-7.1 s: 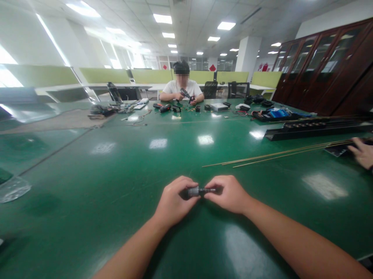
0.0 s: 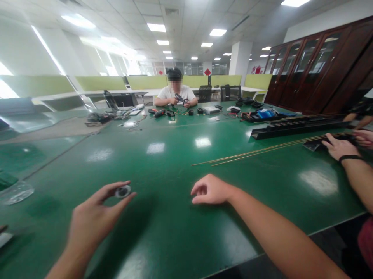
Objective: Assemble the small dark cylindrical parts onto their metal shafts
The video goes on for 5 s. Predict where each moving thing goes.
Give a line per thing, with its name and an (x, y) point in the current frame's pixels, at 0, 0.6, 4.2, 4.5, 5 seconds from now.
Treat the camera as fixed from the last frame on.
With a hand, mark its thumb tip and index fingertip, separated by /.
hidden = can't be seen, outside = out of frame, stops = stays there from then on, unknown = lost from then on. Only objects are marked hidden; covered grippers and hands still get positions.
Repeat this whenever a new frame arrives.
dark cylindrical part with metal shaft: hidden (192, 182) (189, 184) (188, 184) (186, 187)
right hand: (192, 205)/(191, 198) (199, 189)/(195, 179) (195, 186)/(193, 182) (195, 187)/(192, 184) (193, 190)/(190, 186)

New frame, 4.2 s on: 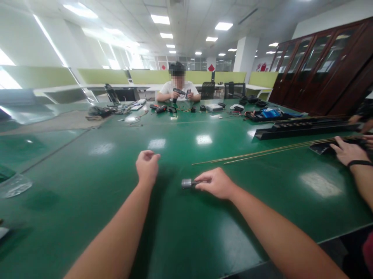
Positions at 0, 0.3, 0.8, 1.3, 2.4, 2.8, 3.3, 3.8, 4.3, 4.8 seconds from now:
left hand: (162, 153)/(159, 154) (179, 195)/(183, 172) (187, 191)/(187, 181) (186, 189)/(190, 181) (184, 187)/(187, 178) stops

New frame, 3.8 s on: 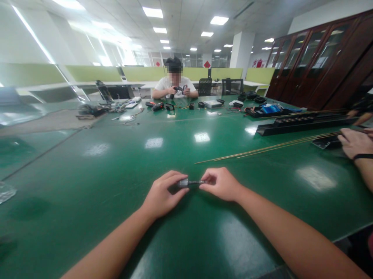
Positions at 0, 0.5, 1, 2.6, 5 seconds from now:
dark cylindrical part with metal shaft: (187, 184) (186, 183) (186, 183) hidden (27, 265)
right hand: (201, 187)/(202, 184) (202, 187)/(202, 184) (202, 186)/(203, 183) (200, 191)/(201, 186) (199, 204)/(197, 195)

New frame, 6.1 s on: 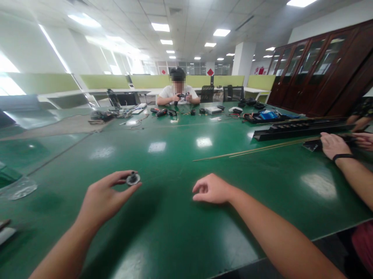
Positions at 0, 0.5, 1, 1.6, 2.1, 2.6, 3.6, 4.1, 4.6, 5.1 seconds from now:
dark cylindrical part with metal shaft: (133, 179) (186, 185) (189, 185) (190, 185) (191, 185) (191, 185) (190, 184) (190, 184) (190, 184) (188, 181)
left hand: (140, 182)/(136, 175) (186, 189)/(190, 181) (189, 189)/(189, 184) (192, 189)/(193, 183) (192, 189)/(193, 182) (192, 189)/(194, 182) (192, 189)/(193, 181) (191, 189)/(193, 181) (190, 188)/(192, 181) (189, 186)/(190, 179)
right hand: (194, 200)/(193, 194) (197, 190)/(194, 183) (197, 192)/(194, 184) (198, 190)/(194, 184) (197, 189)/(194, 186) (197, 189)/(194, 187) (197, 188)/(196, 186) (197, 189)/(196, 187) (197, 189)/(197, 186) (199, 186)/(199, 184)

